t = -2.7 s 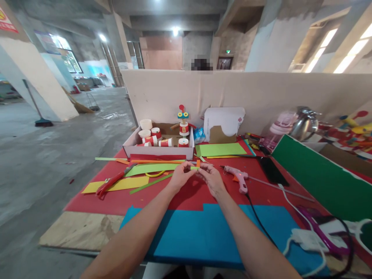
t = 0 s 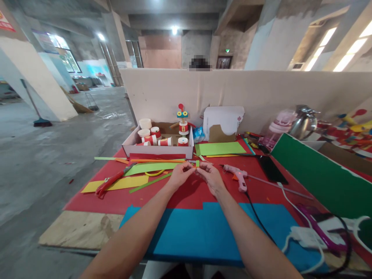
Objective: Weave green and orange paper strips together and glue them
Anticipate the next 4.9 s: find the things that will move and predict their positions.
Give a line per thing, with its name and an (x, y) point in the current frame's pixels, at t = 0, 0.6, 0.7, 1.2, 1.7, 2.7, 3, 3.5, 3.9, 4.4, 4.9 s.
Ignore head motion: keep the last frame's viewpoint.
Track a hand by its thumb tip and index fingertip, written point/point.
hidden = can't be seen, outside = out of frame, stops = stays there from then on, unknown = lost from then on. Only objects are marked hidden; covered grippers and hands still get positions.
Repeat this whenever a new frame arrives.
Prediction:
pink hot glue gun: (238, 175) (238, 175) (238, 175) (238, 175) (238, 175) (238, 175) (238, 175) (238, 175) (239, 176) (242, 170) (225, 175)
left hand: (197, 168)/(193, 172) (195, 169)/(195, 168) (195, 169)/(195, 169) (194, 171)/(198, 173) (193, 167)/(197, 164) (197, 168)/(194, 168) stops
right hand: (197, 169)/(200, 166) (195, 170)/(198, 167) (195, 171)/(198, 167) (197, 170)/(199, 168) (199, 167)/(200, 166) (195, 171)/(197, 167) (196, 170)/(197, 168) (211, 171)/(212, 169) (239, 179)/(244, 184) (243, 176)/(242, 179) (223, 180)/(221, 183)

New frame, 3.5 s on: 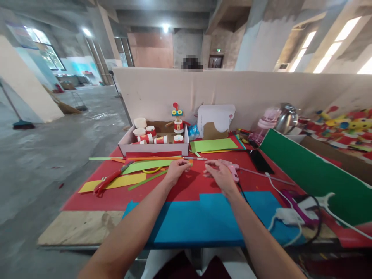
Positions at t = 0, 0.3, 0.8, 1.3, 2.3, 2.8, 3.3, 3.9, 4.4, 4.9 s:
pink hot glue gun: (233, 169) (232, 168) (234, 162) (219, 166) (209, 168) (209, 168) (208, 168) (223, 167) (219, 166) (225, 172)
right hand: (206, 164)/(207, 163) (231, 171)/(236, 176) (235, 167)/(234, 170) (217, 171)/(215, 174) (207, 175)/(206, 170) unknown

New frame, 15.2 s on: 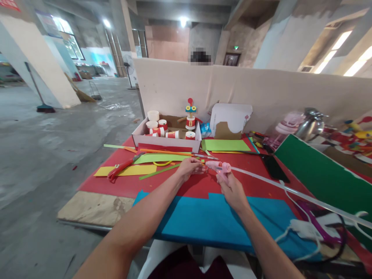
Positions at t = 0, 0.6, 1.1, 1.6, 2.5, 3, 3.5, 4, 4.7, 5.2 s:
woven green and orange paper strips: (202, 162) (202, 162) (202, 162) (201, 160) (200, 160) (194, 154) (195, 155) (196, 156) (199, 158) (200, 158)
pink hot glue gun: (220, 168) (220, 168) (222, 168) (226, 171) (233, 175) (233, 175) (229, 170) (234, 173) (238, 171) (238, 171)
left hand: (205, 163)/(200, 163) (204, 163)/(200, 162) (205, 164)/(201, 163) (202, 162)/(200, 162) (202, 160)/(198, 160) (196, 154)/(193, 154) (197, 156)/(195, 155) (197, 156)/(195, 156) (201, 159)/(198, 159) (203, 159)/(198, 160)

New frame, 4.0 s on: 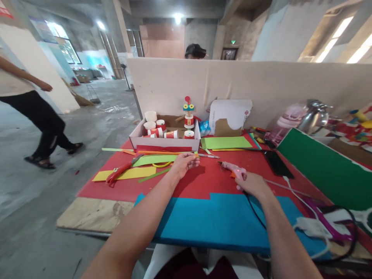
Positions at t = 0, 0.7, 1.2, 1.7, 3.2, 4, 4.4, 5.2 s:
woven green and orange paper strips: (196, 156) (199, 157) (200, 157) (200, 158) (202, 162) (204, 162) (203, 160) (202, 160)
left hand: (197, 156)/(195, 156) (201, 158)/(198, 158) (203, 158)/(198, 160) (202, 159)/(199, 157) (200, 161)/(204, 161) stops
right hand: (236, 178)/(239, 184) (200, 157)/(199, 155) (200, 159)/(199, 156) (201, 160)/(200, 157) (202, 161)/(202, 162) (204, 161)/(203, 160) stops

